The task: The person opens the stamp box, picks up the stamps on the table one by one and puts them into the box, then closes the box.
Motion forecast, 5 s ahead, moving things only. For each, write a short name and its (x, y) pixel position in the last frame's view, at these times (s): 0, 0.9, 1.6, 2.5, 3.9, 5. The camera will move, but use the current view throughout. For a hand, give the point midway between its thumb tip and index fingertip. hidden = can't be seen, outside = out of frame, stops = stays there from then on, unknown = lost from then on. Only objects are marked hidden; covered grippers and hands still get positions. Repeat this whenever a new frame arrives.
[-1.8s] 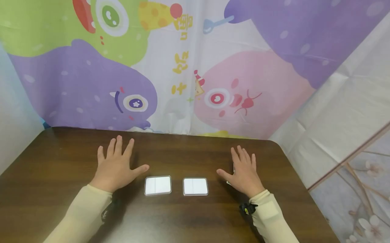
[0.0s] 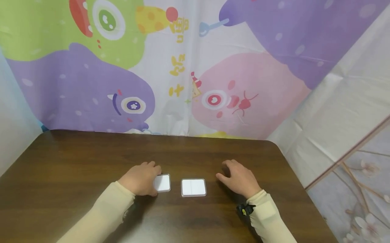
white stamp box base: (158, 184) (163, 165) stops
clear plastic box lid: (158, 183) (163, 164) stops
white stamp box base: (194, 188) (194, 188) (194, 188) (194, 188) (185, 197) (185, 197)
clear plastic box lid: (194, 187) (194, 187) (194, 187) (194, 187) (185, 195) (185, 195)
left hand: (157, 182) (168, 161) (164, 173) (165, 184) (172, 195) (174, 194)
right hand: (217, 167) (219, 167) (211, 167) (196, 182) (187, 193) (186, 193)

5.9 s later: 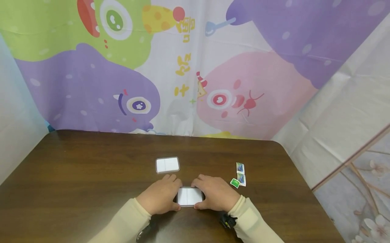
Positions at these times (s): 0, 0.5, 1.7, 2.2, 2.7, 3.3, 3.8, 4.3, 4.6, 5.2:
clear plastic box lid: (190, 196) (190, 196) (190, 196) (190, 196) (191, 196) (195, 192) (196, 183) (198, 173) (199, 173) (212, 163)
right hand: (192, 193) (192, 193) (193, 193) (193, 193) (194, 193) (196, 190) (198, 180) (201, 176) (201, 174) (214, 166)

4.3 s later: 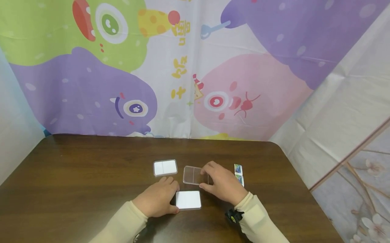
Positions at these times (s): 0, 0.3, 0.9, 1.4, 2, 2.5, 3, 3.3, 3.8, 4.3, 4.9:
white stamp box base: (188, 200) (189, 200) (189, 200) (188, 200) (188, 200) (188, 200) (188, 200) (188, 200) (189, 200) (189, 200) (196, 191)
clear plastic box lid: (196, 175) (197, 175) (210, 164) (219, 165) (220, 167) stops
right hand: (199, 178) (199, 176) (212, 168) (220, 167) (221, 170) (220, 172) (222, 164) (213, 171) (200, 190) (196, 196) (203, 188)

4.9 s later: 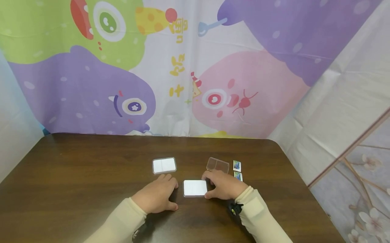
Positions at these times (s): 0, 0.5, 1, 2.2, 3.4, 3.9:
white stamp box base: (164, 165) (164, 165) (164, 165) (165, 174) (187, 202) (189, 205)
clear plastic box lid: (164, 165) (164, 165) (164, 165) (165, 173) (187, 202) (189, 204)
white stamp box base: (195, 188) (205, 175) stops
left hand: (176, 195) (176, 195) (170, 182) (159, 175) (179, 200) (181, 203)
right hand: (202, 185) (210, 175) (210, 175) (215, 182) (195, 196) (196, 202)

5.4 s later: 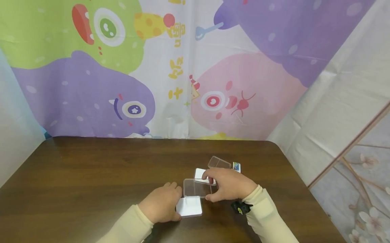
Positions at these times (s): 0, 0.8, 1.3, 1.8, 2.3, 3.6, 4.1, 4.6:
clear plastic box lid: (197, 188) (203, 160) (206, 156) (207, 153) (199, 156) (191, 157) stops
right hand: (203, 186) (206, 161) (208, 158) (209, 155) (202, 156) (196, 155) (216, 164) (228, 181)

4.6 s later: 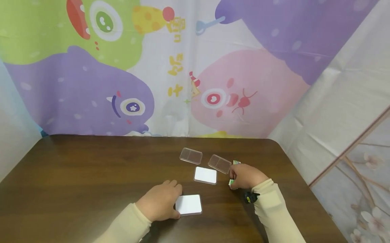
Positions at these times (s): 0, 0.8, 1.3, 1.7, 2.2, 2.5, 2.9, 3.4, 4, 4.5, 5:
green postage stamp: (232, 183) (230, 184) (229, 179) (229, 178) (230, 176) (229, 176) (228, 173) (227, 175) stops
right hand: (229, 181) (229, 182) (227, 177) (227, 178) (228, 176) (227, 174) stops

